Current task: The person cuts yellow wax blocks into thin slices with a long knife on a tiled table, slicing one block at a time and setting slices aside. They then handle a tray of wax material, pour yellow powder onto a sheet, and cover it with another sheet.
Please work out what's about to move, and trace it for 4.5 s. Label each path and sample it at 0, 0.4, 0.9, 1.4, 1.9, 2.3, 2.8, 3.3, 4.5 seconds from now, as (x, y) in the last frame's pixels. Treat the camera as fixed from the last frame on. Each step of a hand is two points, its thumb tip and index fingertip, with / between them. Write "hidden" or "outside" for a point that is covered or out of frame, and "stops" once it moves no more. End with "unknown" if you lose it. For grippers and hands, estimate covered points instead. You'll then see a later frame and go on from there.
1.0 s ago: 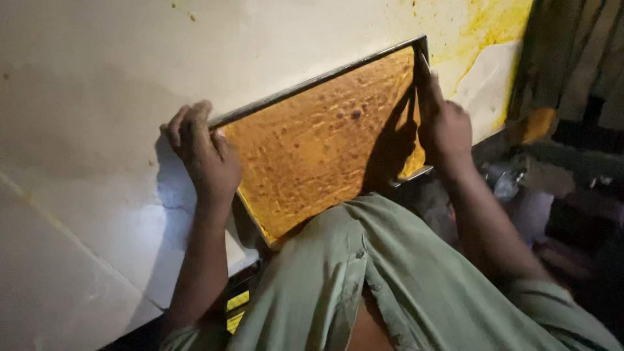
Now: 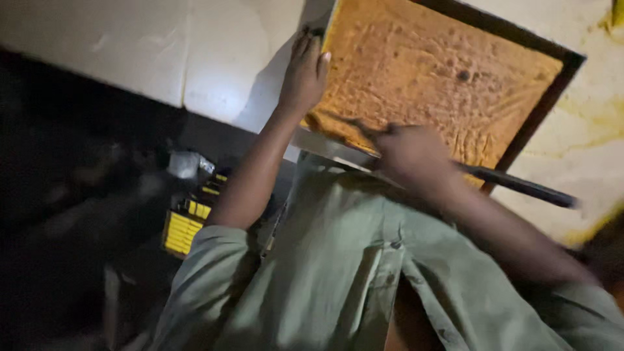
rectangular metal tray: (434, 88) (430, 93) (426, 101) (420, 91) (408, 103) (410, 112) (414, 92) (409, 88) (387, 63)
long knife: (361, 128) (320, 132) (335, 101) (351, 68) (340, 84) (343, 146) (612, 147) outside outside
large orange-yellow slab: (431, 90) (428, 92) (424, 96) (419, 92) (412, 100) (413, 113) (412, 96) (403, 88) hidden
right hand: (389, 156)/(385, 145) (340, 164)/(328, 144) (493, 213)/(482, 191) (342, 110)/(349, 66) (330, 109)/(336, 78) (341, 174)/(347, 145) (589, 178)/(612, 164) (527, 85)/(540, 83) (497, 115)/(503, 105)

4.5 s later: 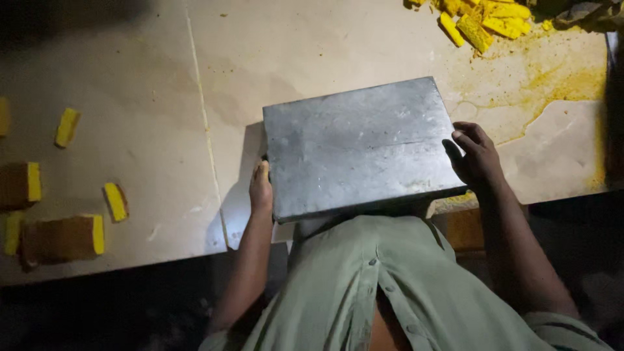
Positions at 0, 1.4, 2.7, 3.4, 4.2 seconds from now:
rectangular metal tray: (361, 148) outside hidden hidden hidden
stained newspaper sheet: hidden (448, 176) (342, 139) (354, 128) (468, 186)
left hand: (265, 158)/(273, 152) (582, 151)/(595, 97) (266, 166)/(260, 153) (312, 152)/(309, 147) (385, 212)/(379, 210)
right hand: (455, 140)/(454, 132) outside (437, 140)/(434, 155) (439, 137)/(449, 146) (483, 200)/(462, 199)

